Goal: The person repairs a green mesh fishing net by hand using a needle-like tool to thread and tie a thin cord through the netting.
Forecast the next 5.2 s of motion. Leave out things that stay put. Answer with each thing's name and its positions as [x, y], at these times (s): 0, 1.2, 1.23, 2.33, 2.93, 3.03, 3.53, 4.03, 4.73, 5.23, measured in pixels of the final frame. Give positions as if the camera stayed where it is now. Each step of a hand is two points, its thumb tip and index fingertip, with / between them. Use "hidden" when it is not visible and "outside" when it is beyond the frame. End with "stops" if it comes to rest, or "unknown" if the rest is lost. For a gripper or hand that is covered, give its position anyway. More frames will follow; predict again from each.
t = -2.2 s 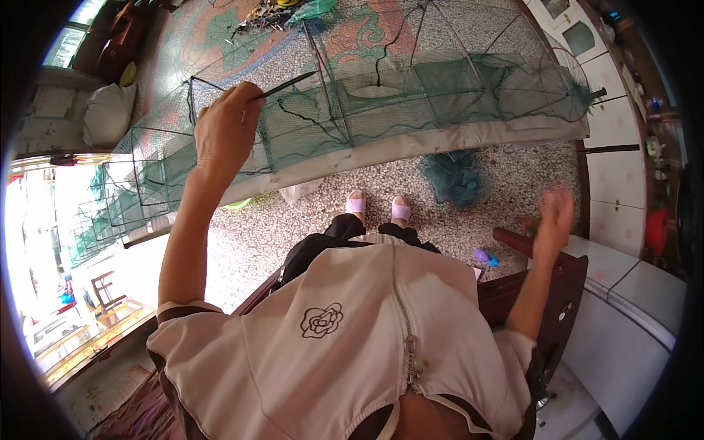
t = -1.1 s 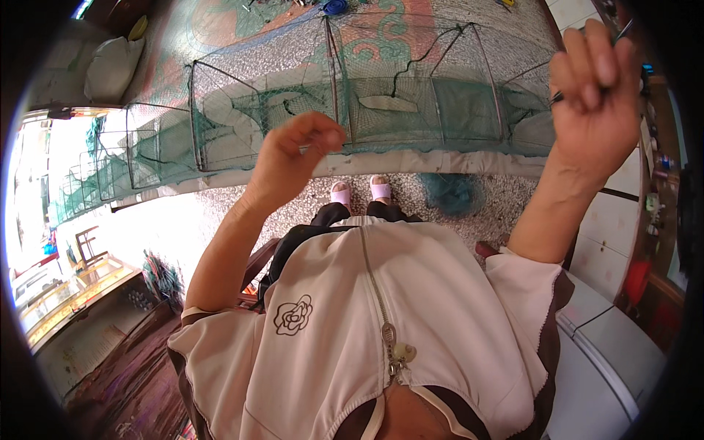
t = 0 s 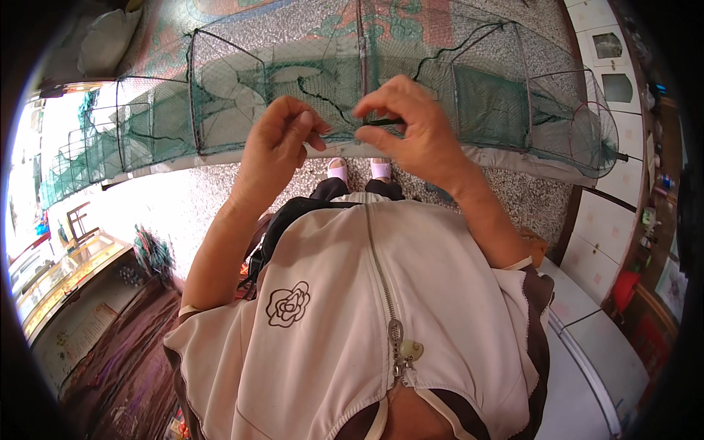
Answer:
dark green netting needle: [383, 122] [471, 93] [456, 97] [382, 110] [420, 80] [435, 69] [593, 109] [500, 93] [410, 94] [368, 100]
left hand: [310, 113]/[316, 121] [324, 86]/[336, 97] [320, 81]/[333, 93] [311, 87]/[319, 101] [325, 88]/[332, 94] [339, 93]/[345, 91] [367, 116]/[370, 110] [310, 66]/[326, 73] [329, 86]/[333, 95] [308, 78]/[315, 93]
right hand: [365, 131]/[363, 120] [483, 86]/[476, 81] [450, 94]/[446, 88] [361, 122]/[365, 106] [356, 91]/[362, 79] [458, 52]/[439, 41] [657, 125]/[664, 128] [411, 92]/[411, 84] [386, 98]/[386, 90] [345, 111]/[348, 99]

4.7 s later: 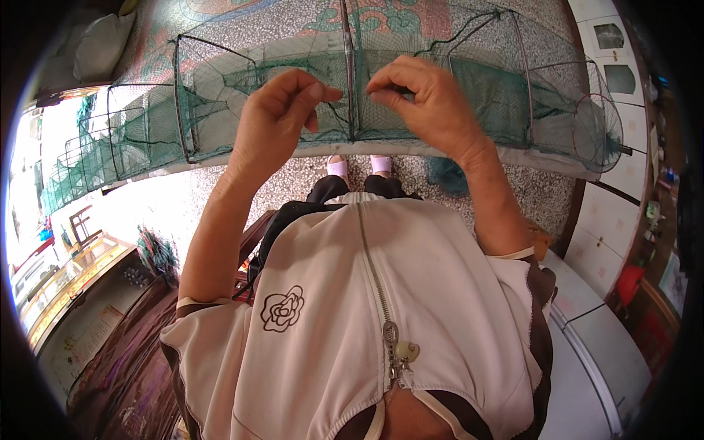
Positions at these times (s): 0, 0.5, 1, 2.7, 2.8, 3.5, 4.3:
dark green netting needle: [403, 90] [358, 99] [434, 48] [356, 87] [354, 87] [491, 47] hidden
left hand: [316, 86]/[321, 95] [293, 79]/[302, 94] [341, 97]/[343, 73] [295, 65]/[308, 81] [293, 66]/[307, 81] [342, 88]/[348, 61] [330, 66]/[333, 80]
right hand: [377, 95]/[376, 88] [333, 112]/[336, 99] [530, 27]/[463, 3] [335, 97]/[336, 84] [331, 99]/[335, 86] [596, 47]/outside [524, 43]/[519, 31]

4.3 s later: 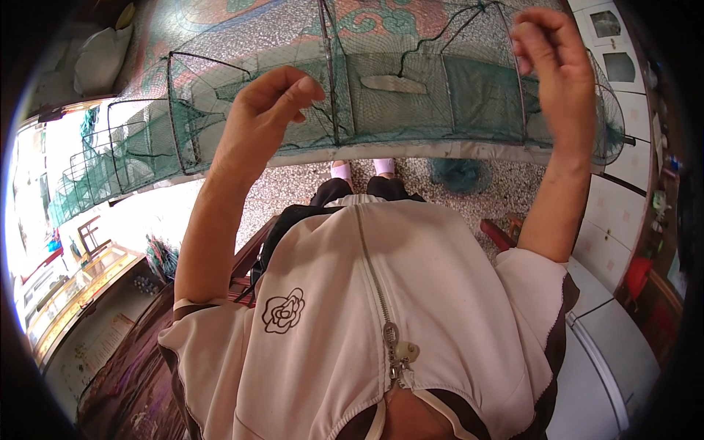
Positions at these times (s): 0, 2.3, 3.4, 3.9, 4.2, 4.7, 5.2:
dark green netting needle: hidden hidden [343, 72] [393, 19] [396, 32] [398, 43] [389, 57]
left hand: [307, 79]/[314, 92] [300, 59]/[311, 67] [266, 58]/[280, 68] [297, 62]/[304, 57] [339, 85]/[343, 68] [261, 38]/[281, 40] [292, 50]/[298, 65]

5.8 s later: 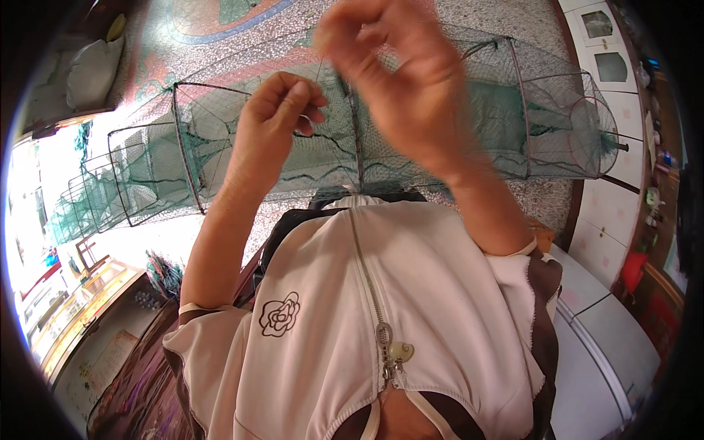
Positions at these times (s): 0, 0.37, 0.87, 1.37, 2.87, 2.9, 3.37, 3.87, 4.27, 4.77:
dark green netting needle: [350, 73] [623, 78] [471, 73] [396, 88] [551, 32] [557, 30] [418, 55] [397, 71] [388, 77] [357, 77]
left hand: [305, 87]/[314, 91] [360, 114]/[364, 91] [287, 64]/[306, 72] [306, 74]/[313, 92] [355, 91]/[363, 82] [352, 86]/[359, 81] [288, 44]/[308, 52] [307, 60]/[316, 73] [298, 62]/[308, 77] [293, 58]/[306, 70]

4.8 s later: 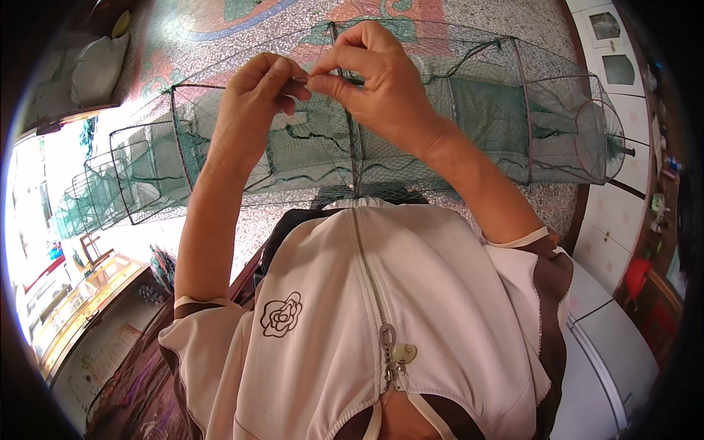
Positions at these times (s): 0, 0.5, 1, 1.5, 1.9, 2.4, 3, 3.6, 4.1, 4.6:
dark green netting needle: [350, 78] [526, 29] [464, 41] [433, 51] [396, 64] [344, 66] hidden hidden [405, 50] [386, 58]
left hand: [285, 60]/[299, 72] [341, 83]/[349, 61] [339, 75]/[338, 82] [283, 34]/[301, 43] [300, 52]/[307, 67] [272, 49]/[286, 58] [317, 47]/[322, 39] [332, 48]/[334, 54] [275, 27]/[296, 33] [291, 37]/[301, 48]

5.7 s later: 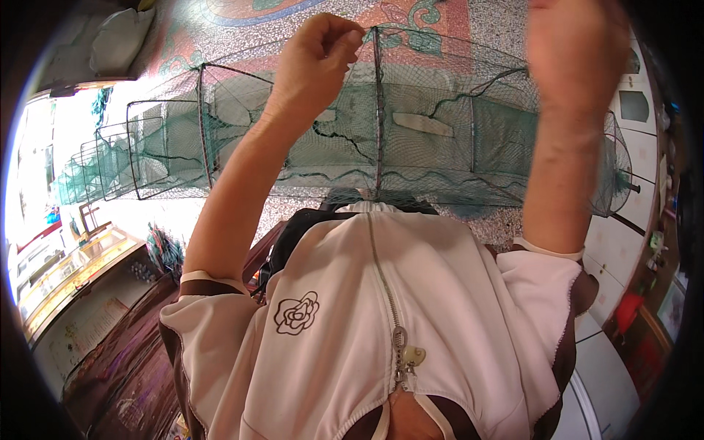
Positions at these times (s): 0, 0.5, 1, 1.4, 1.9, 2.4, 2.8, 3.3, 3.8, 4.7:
dark green netting needle: hidden hidden hidden [428, 59] [390, 53] [360, 31] outside hidden hidden [391, 47]
left hand: [358, 34]/[362, 30] [385, 50]/[385, 54] [337, 15]/[348, 21] [325, 12]/[338, 20] [351, 29]/[351, 34] [339, 20]/[338, 24] [336, 13]/[338, 17] [366, 31]/[375, 17] [368, 19]/[367, 25] [358, 15]/[355, 25]

